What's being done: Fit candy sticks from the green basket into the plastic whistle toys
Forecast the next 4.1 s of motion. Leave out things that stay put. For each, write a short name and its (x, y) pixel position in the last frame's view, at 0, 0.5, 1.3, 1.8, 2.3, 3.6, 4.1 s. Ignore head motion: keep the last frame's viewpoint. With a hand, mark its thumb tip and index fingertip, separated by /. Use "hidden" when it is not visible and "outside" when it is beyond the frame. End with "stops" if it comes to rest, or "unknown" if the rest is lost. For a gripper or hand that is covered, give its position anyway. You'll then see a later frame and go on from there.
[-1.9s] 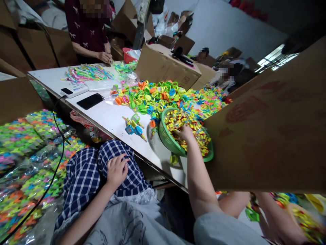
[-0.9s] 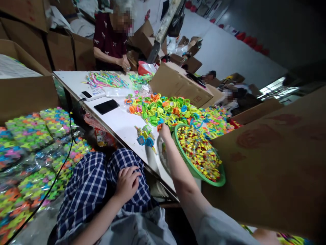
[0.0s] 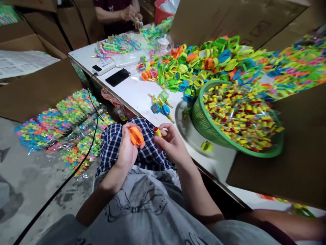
orange plastic whistle toy: (136, 137) (138, 136) (138, 140) (142, 143) (141, 147) (144, 150) (165, 115)
yellow and red candy stick: (158, 131) (150, 137) (165, 136) (162, 140) (156, 143) (164, 146) (177, 122)
left hand: (127, 124)/(133, 127) (143, 137)/(139, 122) (146, 140)/(143, 131) (151, 146)/(148, 135) (153, 154)/(149, 143) (156, 150)/(151, 150) (151, 134)/(146, 122)
right hand: (153, 137)/(157, 130) (149, 141)/(145, 134) (168, 135)/(164, 133) (164, 140)/(159, 137) (157, 144)/(154, 140) (167, 147)/(164, 144) (175, 124)/(173, 122)

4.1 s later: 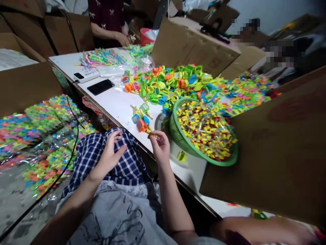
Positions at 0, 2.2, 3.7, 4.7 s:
orange plastic whistle toy: (142, 126) (163, 116) stops
yellow plastic whistle toy: hidden hidden (128, 125) (122, 132)
yellow and red candy stick: hidden hidden (141, 121) (143, 127)
left hand: (127, 145)/(124, 132) (132, 130)/(135, 133) (140, 120)/(129, 111) (139, 130)/(122, 113)
right hand: (150, 136)/(149, 133) (173, 80)/(175, 77) (151, 106)/(145, 113) (144, 123)/(144, 119)

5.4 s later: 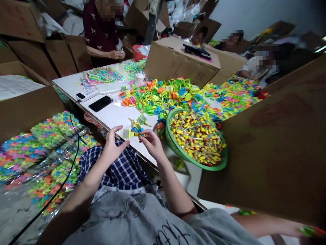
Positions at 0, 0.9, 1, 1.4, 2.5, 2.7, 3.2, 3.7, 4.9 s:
yellow plastic whistle toy: (127, 134) (144, 125) stops
yellow and red candy stick: (137, 135) (150, 127) stops
yellow plastic whistle toy: hidden hidden hidden hidden hidden (176, 98) (116, 157) (123, 178) (128, 185)
yellow and red candy stick: hidden hidden hidden hidden hidden hidden (139, 160) (141, 174) (141, 177)
left hand: (128, 141)/(121, 129) (132, 142)/(133, 141) (132, 142)/(133, 141) (131, 142)/(133, 141) (129, 141)/(132, 139) (131, 140)/(132, 136) (128, 157)/(124, 152) (133, 180)/(128, 175) (136, 183)/(133, 184)
right hand: (140, 137)/(140, 134) (200, 133)/(195, 131) (199, 131)/(197, 129) (193, 127)/(193, 124) (176, 103)/(178, 102) (171, 102)/(173, 102) (136, 167)/(136, 154) (136, 179)/(139, 170) (139, 179)/(138, 177)

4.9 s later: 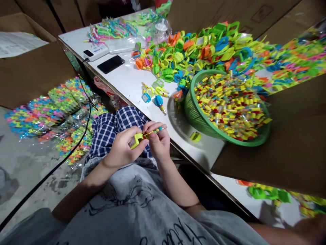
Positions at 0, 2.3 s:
yellow plastic whistle toy: (136, 140) (141, 95)
left hand: (146, 139)/(142, 140) (143, 98)/(141, 90)
right hand: (150, 133)/(148, 133) (151, 149)/(151, 150)

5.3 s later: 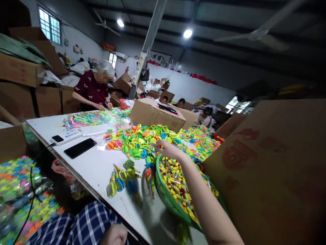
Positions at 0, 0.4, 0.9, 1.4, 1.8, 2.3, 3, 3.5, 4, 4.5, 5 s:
yellow plastic whistle toy: (154, 146) (114, 221) (125, 224) (122, 223) (122, 226) (122, 227) (122, 229) (123, 224) (122, 237) (122, 235) (121, 232)
yellow and red candy stick: hidden outside (148, 234) (141, 227) (144, 227) (141, 230) (139, 227) (140, 228) outside (132, 243) (131, 234)
left hand: (127, 236)/(117, 244) (113, 203)/(124, 210) (123, 217)/(122, 207) (126, 229)/(118, 211) (127, 237)/(124, 214) (127, 237)/(124, 214) (126, 241)/(125, 217) (131, 226)/(126, 214) (133, 242)/(128, 214) (131, 240)/(127, 218) (129, 232)/(127, 219)
right hand: (157, 151)/(153, 153) (126, 240)/(109, 233) (137, 223)/(138, 219) (133, 222)/(135, 218) (134, 220)/(136, 215) (138, 215)/(136, 218) (135, 218)/(131, 218) (132, 223)/(132, 220) (138, 216)/(128, 220) (141, 216)/(128, 225) (139, 212)/(129, 223)

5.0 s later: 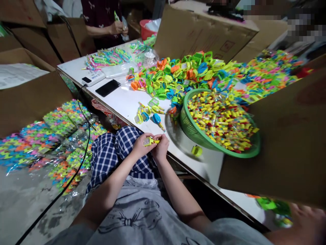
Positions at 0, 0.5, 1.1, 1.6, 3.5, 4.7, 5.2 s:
yellow plastic whistle toy: (149, 142) (149, 141) (164, 116) (168, 116) stops
yellow and red candy stick: (156, 142) (158, 140) (166, 122) (168, 126) (168, 126) (168, 126) hidden
left hand: (155, 144)/(153, 138) (154, 143)/(149, 132) (149, 139)/(146, 144) (146, 148)/(142, 150) (145, 149)/(142, 152) (147, 150)/(144, 153) (147, 151)/(146, 154)
right hand: (163, 134)/(154, 140) (163, 129)/(163, 137) (164, 127)/(162, 121) (167, 130)/(166, 125) (231, 125)/(227, 122) (213, 92)/(210, 95) unknown

